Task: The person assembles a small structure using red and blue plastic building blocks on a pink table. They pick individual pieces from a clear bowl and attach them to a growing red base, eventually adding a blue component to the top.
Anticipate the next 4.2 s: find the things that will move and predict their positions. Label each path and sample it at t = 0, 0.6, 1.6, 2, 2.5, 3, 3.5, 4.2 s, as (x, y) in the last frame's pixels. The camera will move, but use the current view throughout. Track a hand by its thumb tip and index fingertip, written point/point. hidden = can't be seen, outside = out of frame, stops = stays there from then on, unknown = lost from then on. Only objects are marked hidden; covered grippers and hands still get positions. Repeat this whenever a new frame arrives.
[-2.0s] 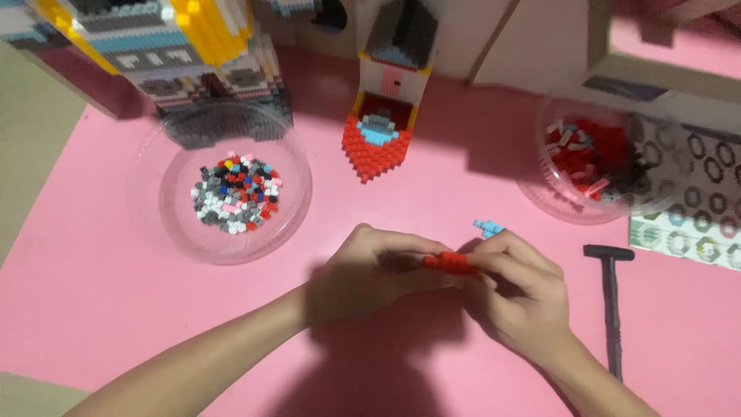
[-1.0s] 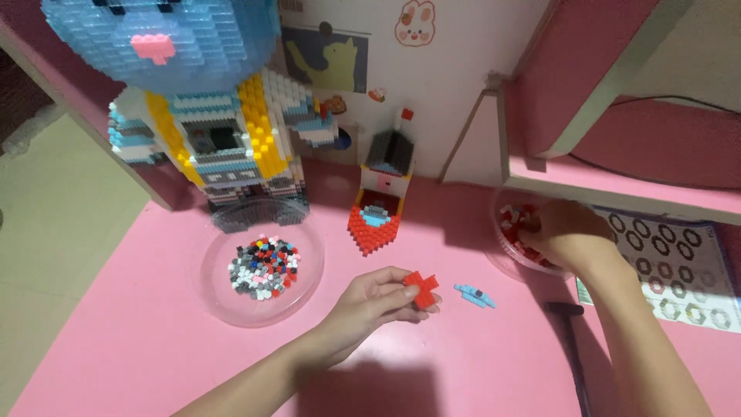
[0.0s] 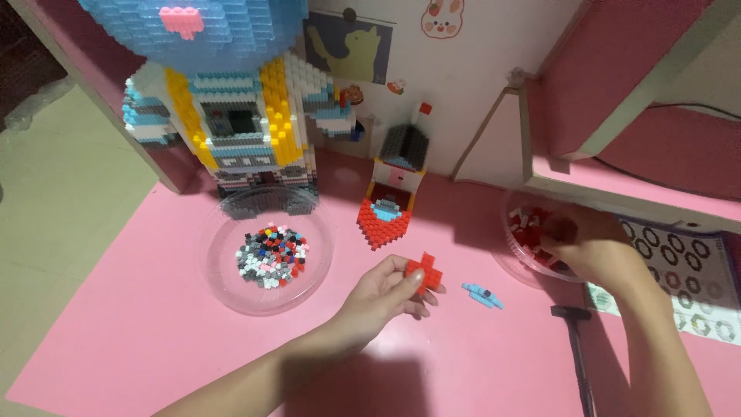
red cross-shaped block assembly: (424, 273) (429, 280) (432, 298) (435, 302) (432, 288) (427, 278) (436, 292) (436, 296)
small red block: hidden (455, 295) (441, 304) hidden hidden hidden hidden hidden
small red block: hidden hidden hidden hidden hidden hidden (482, 292) (443, 299)
left hand: (419, 274)/(424, 278) (428, 290)/(433, 272) (432, 299)/(443, 292) (433, 295)/(450, 296) (423, 278)/(440, 284) (410, 263)/(434, 277) (426, 279)/(445, 289) (436, 293)/(445, 296)
right hand: (545, 243)/(545, 245) (455, 305)/(454, 285) (429, 321)/(444, 290) (448, 311)/(449, 299) (531, 264)/(524, 272) (547, 237)/(541, 256) (482, 307)/(481, 285) (443, 307)/(444, 293)

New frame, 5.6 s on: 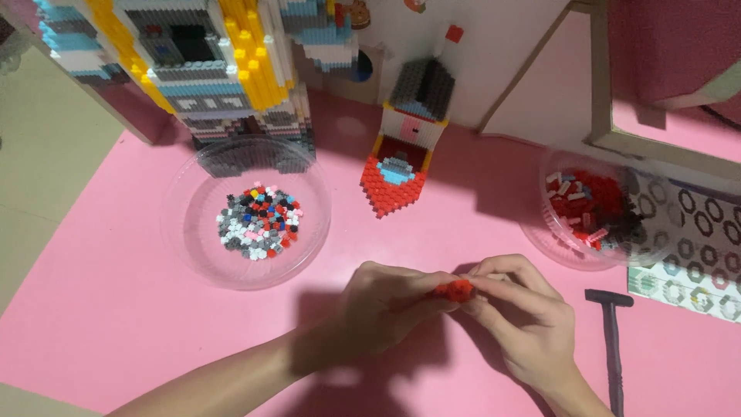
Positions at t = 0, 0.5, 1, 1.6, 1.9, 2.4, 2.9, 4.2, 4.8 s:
red cross-shaped block assembly: (455, 290) (441, 273) (425, 244) (425, 237) (438, 248) (446, 259) (447, 261) (446, 261) (448, 267)
small red block: hidden hidden hidden hidden (461, 269) (454, 273) (456, 275) (466, 278) (483, 304)
left hand: (449, 304)/(463, 284) (449, 286)/(456, 276) (418, 238)/(436, 245) (410, 232)/(425, 223) (423, 251)/(438, 236) (433, 260)/(452, 247) (428, 255)/(458, 256) (425, 254)/(456, 256) (431, 254)/(462, 272)
right hand: (467, 300)/(466, 281) (463, 293)/(455, 273) (594, 202)/(601, 217) (601, 196)/(606, 191) (464, 278)/(462, 268) (460, 281)/(463, 269) (446, 296)/(459, 284) (470, 287)/(476, 274) (486, 306)/(494, 301)

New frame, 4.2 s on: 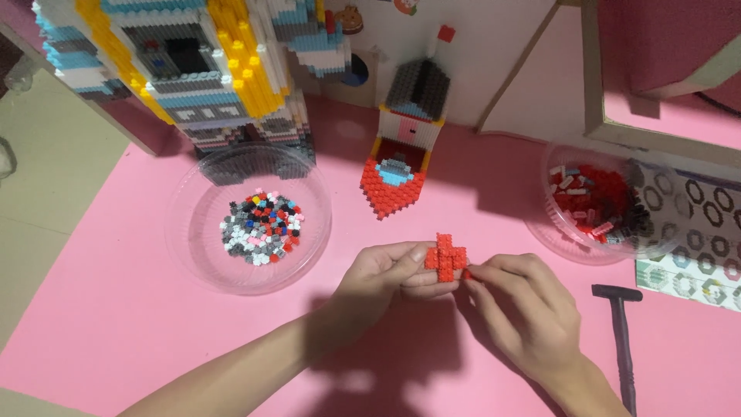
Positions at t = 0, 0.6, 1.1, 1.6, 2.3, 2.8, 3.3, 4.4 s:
red cross-shaped block assembly: (446, 257) (448, 263) (456, 272) (453, 272) (452, 271) (450, 270) (442, 269) (445, 279)
small red block: (467, 273) (485, 300) (468, 288) (464, 285) (452, 282) (453, 279) hidden hidden
left hand: (424, 251)/(456, 252) (430, 250)/(463, 268) (444, 276)/(465, 274) (448, 279)/(464, 276) (442, 267)/(461, 278) (437, 260)/(462, 272) (434, 257)/(454, 277) (455, 286)/(463, 283)
right hand: (470, 282)/(476, 269) (489, 302)/(496, 297) (478, 289)/(481, 286) (467, 292)/(476, 283) (455, 297)/(460, 282) (460, 291)/(464, 285) (449, 293)/(450, 275) (613, 192)/(600, 195)

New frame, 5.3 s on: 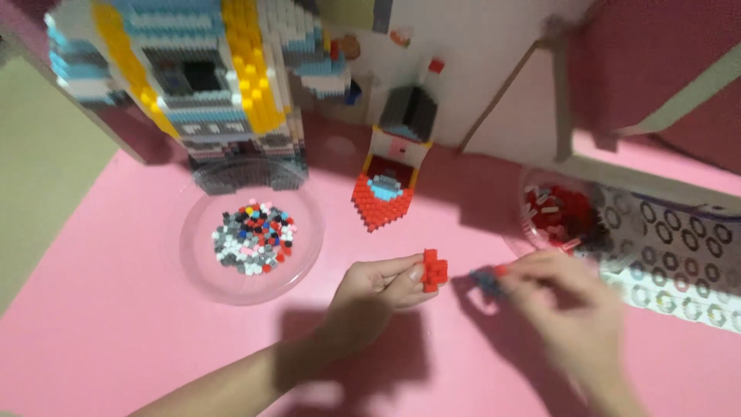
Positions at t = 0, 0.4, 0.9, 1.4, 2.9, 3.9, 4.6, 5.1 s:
red cross-shaped block assembly: (433, 270) (436, 272) (440, 279) (434, 277) (424, 269) (432, 285) (435, 300) (432, 282)
small red block: (500, 271) (443, 283) (444, 289) hidden hidden hidden hidden hidden
small red block: hidden hidden hidden hidden (483, 288) (441, 293) (440, 308) (441, 289)
left hand: (420, 270)/(436, 259) (420, 292)/(431, 265) (423, 293)/(439, 272) (437, 290)/(444, 290) (422, 259)/(431, 268) (436, 276)/(441, 289) (438, 287)/(445, 306) (436, 270)/(444, 286)
right hand: (504, 282)/(503, 279) (447, 292)/(445, 292) (450, 302)/(452, 298) (445, 292)/(456, 298) (481, 292)/(481, 290) (452, 300)/(456, 288) (444, 321)/(449, 309) (447, 295)/(450, 281)

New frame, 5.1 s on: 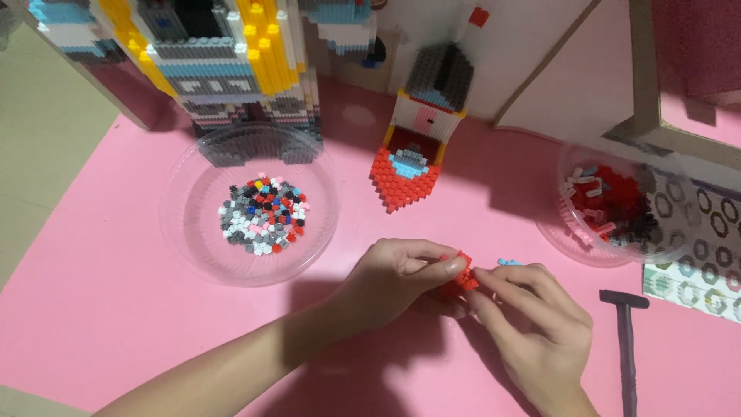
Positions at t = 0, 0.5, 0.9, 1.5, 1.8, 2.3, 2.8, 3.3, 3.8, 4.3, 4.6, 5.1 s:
red cross-shaped block assembly: (459, 275) (460, 273) (460, 277) (457, 277) (461, 291) (478, 320) (474, 300) (477, 301) (477, 302) (482, 292) stops
left hand: (464, 261)/(471, 279) (462, 262)/(473, 277) (465, 274)/(462, 300) (470, 305)/(470, 285) (476, 320)/(478, 298) (479, 335)/(491, 306) (468, 319)/(468, 278) (470, 313)/(470, 291) (461, 307)/(458, 298) (477, 323)/(476, 269) (478, 323)/(476, 277) (478, 312)/(480, 270)
right hand: (474, 289)/(478, 273) (467, 288)/(477, 272) (471, 297)/(476, 279) (467, 318)/(491, 293) (457, 327)/(468, 281) (467, 343)/(491, 290) (477, 323)/(488, 290) (478, 320)/(485, 294) (474, 319)/(475, 292) (507, 291)/(487, 287) (517, 283)/(482, 302) (505, 287)/(484, 323)

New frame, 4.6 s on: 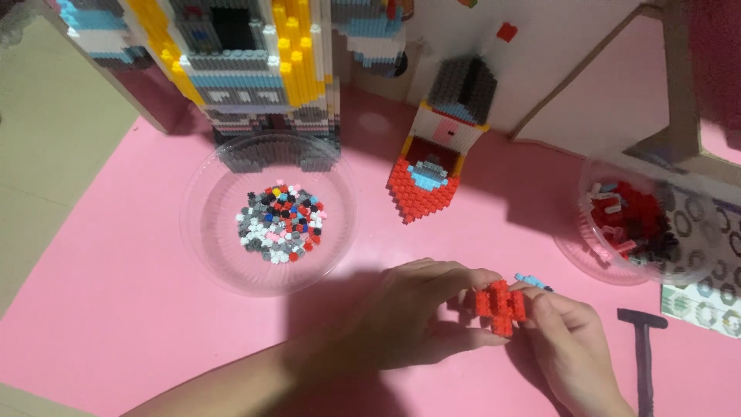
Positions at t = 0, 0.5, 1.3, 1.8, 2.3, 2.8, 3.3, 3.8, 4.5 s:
red cross-shaped block assembly: (500, 307) (501, 304) (505, 309) (488, 324) (485, 339) (475, 336) (471, 331) (472, 327) (488, 347)
small red block: hidden hidden hidden hidden hidden (629, 240) (487, 340) (485, 331) hidden
left hand: (501, 340)/(499, 292) (504, 330)/(505, 286) (510, 341)/(509, 293) (504, 343)/(497, 325) (499, 397)/(480, 316) (480, 373)/(473, 313) (479, 358)/(475, 309) (478, 362)/(473, 308) (451, 341)/(494, 317)
right hand: (539, 299)/(501, 316) (527, 302)/(503, 338) (530, 299)/(510, 335) (555, 315)/(539, 329) (626, 215)/(607, 220) (633, 249)/(647, 246) (484, 357)/(490, 343) (492, 351)/(499, 339) (610, 277)/(596, 286)

